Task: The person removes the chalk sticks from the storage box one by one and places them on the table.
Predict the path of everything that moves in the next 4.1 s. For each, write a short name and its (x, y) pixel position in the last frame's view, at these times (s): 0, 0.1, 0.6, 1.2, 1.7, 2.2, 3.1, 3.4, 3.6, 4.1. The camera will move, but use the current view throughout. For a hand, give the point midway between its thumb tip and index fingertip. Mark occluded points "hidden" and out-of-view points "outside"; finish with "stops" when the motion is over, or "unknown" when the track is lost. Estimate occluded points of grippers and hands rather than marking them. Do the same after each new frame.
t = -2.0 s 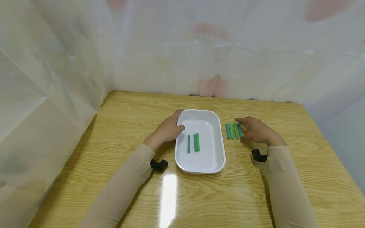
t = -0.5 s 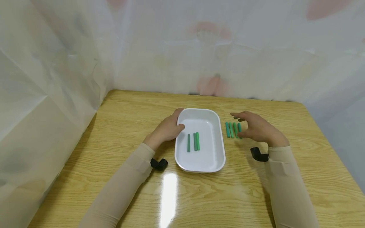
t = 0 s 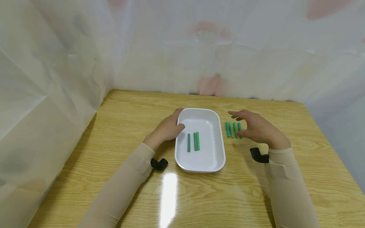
right hand: (233, 124) (233, 124) (230, 123) (226, 125) (220, 128) (217, 131) (213, 132) (210, 133) (209, 134) (205, 136)

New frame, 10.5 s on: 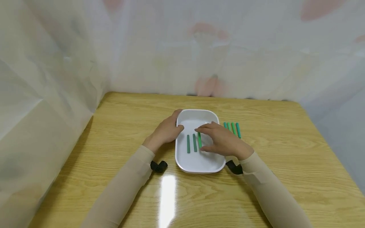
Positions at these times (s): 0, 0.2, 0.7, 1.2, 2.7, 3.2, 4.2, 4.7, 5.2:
bright green chalk stick: (200, 140) (201, 140) (208, 138) (216, 134) (229, 137) (231, 140) (231, 148) stops
right hand: (198, 141) (198, 141) (206, 139) (215, 135) (228, 137) (230, 141) (230, 148) (230, 151) (229, 152)

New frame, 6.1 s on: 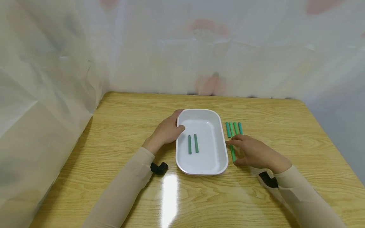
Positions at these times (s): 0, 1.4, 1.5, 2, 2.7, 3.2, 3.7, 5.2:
right hand: (231, 154) (230, 143) (230, 141) (228, 135) (219, 135) (215, 137) (211, 138) (199, 143)

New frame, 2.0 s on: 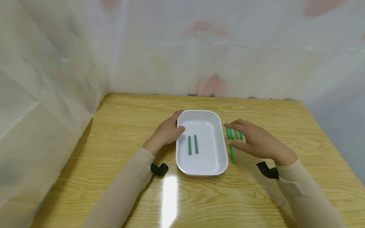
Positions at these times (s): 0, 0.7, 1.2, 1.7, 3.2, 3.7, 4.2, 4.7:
right hand: (228, 136) (220, 135) (215, 137) (211, 138) (199, 143) (196, 146) stops

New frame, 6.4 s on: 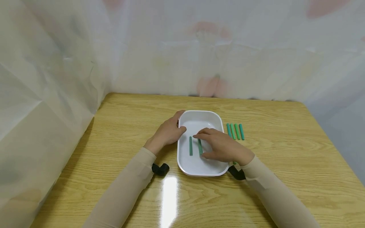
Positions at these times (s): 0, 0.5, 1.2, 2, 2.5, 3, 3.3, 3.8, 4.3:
dark green chalk stick: (200, 147) (203, 145) (212, 140) (222, 137) (226, 137) (231, 139) (233, 140) (236, 144) (238, 146)
right hand: (197, 148) (201, 146) (209, 141) (220, 138) (224, 139) (228, 139) (231, 141) (234, 144) (237, 146)

